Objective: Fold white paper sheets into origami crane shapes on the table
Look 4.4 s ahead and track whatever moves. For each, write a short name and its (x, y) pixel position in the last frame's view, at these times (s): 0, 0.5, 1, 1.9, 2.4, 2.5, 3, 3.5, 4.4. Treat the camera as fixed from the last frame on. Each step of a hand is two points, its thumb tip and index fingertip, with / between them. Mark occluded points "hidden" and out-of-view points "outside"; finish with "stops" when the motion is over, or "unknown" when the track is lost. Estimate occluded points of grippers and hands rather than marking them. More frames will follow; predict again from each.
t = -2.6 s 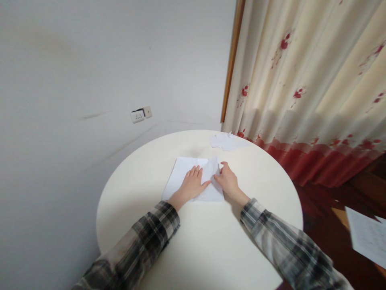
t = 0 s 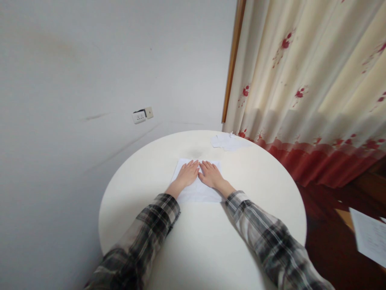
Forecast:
left hand: (198, 169)/(200, 164) (197, 167)/(193, 161) (192, 166)/(186, 160) (192, 166)/(186, 160) (201, 171)/(202, 168) (202, 174)/(202, 168) (200, 175)/(202, 168) (198, 181)/(203, 172) (186, 171)/(181, 162)
right hand: (199, 173)/(200, 164) (199, 173)/(200, 165) (198, 174)/(200, 165) (200, 170)/(211, 161) (203, 169)/(211, 161) (203, 169)/(211, 161) (202, 180)/(204, 168) (201, 185)/(202, 173) unknown

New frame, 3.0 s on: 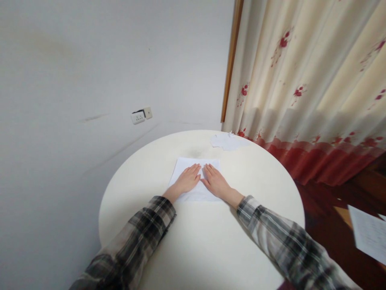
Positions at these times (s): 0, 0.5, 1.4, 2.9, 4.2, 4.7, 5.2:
left hand: (199, 175)/(201, 167) (197, 181)/(203, 172) (185, 171)/(179, 161) (184, 174)/(185, 173) (205, 197)/(205, 191) (205, 176)/(207, 179) (203, 177)/(204, 169)

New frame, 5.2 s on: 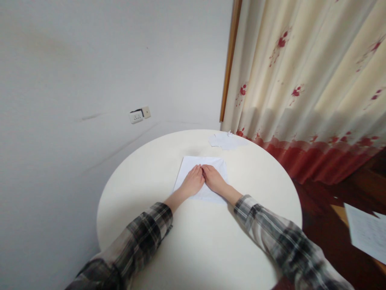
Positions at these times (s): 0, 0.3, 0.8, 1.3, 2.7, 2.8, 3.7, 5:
left hand: (202, 176)/(203, 168) (195, 171)/(193, 163) (197, 172)/(192, 163) (199, 169)/(195, 164) (197, 167)/(192, 160) (197, 167)/(192, 160) unknown
right hand: (204, 173)/(200, 168) (199, 176)/(201, 167) (207, 170)/(216, 162) (209, 170)/(217, 162) (208, 171)/(213, 163) (208, 171)/(218, 161) (211, 170)/(217, 161) (206, 195)/(209, 179)

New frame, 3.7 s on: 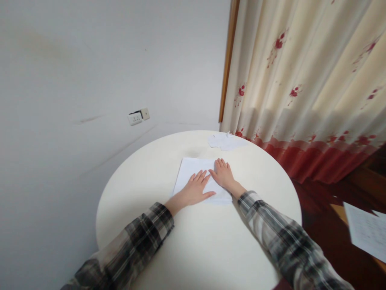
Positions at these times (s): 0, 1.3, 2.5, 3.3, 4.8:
right hand: (210, 170)/(216, 161) (206, 195)/(208, 179) (206, 176)/(211, 179) (210, 168)/(218, 161) (206, 185)/(204, 173)

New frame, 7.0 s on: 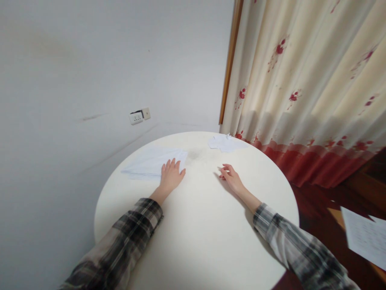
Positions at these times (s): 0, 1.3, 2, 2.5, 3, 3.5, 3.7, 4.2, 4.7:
left hand: (182, 170)/(179, 162) (203, 185)/(204, 173) unknown
right hand: (222, 169)/(221, 165) (210, 184)/(211, 172) unknown

